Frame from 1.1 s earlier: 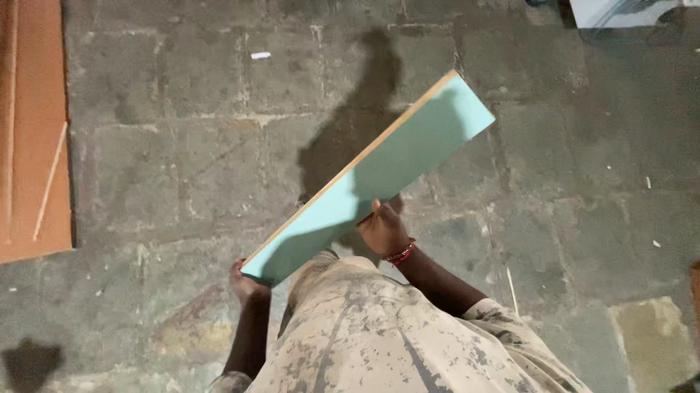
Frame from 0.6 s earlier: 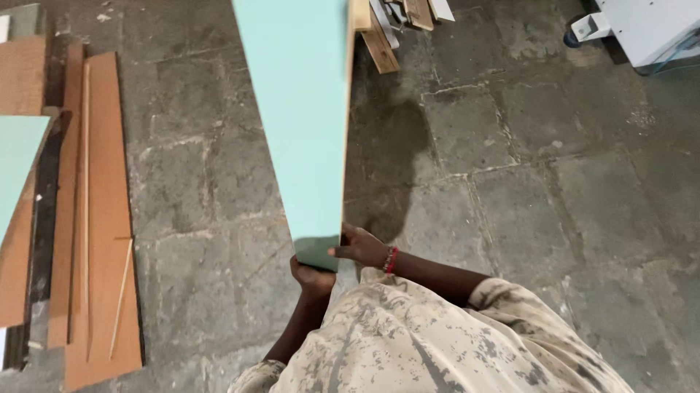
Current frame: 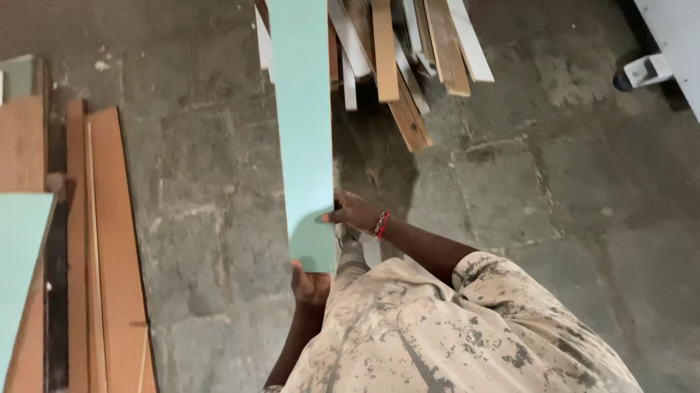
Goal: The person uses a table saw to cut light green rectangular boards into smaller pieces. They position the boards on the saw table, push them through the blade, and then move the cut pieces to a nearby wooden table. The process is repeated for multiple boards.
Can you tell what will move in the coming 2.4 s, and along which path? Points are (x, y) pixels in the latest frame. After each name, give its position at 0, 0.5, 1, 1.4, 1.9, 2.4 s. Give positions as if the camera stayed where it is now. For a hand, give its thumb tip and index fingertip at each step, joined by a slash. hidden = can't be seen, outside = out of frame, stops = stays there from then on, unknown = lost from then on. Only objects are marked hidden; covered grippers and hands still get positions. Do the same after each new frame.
long narrow light green board: (303, 115) outside outside outside outside outside
left hand: (293, 259)/(307, 238) (277, 113)/(289, 108) (285, 32)/(291, 33) outside outside outside
right hand: (324, 217)/(316, 200) (296, 65)/(292, 65) outside/(307, 12) (381, 15)/(379, 25) (378, 84)/(385, 85) (385, 93)/(385, 102)

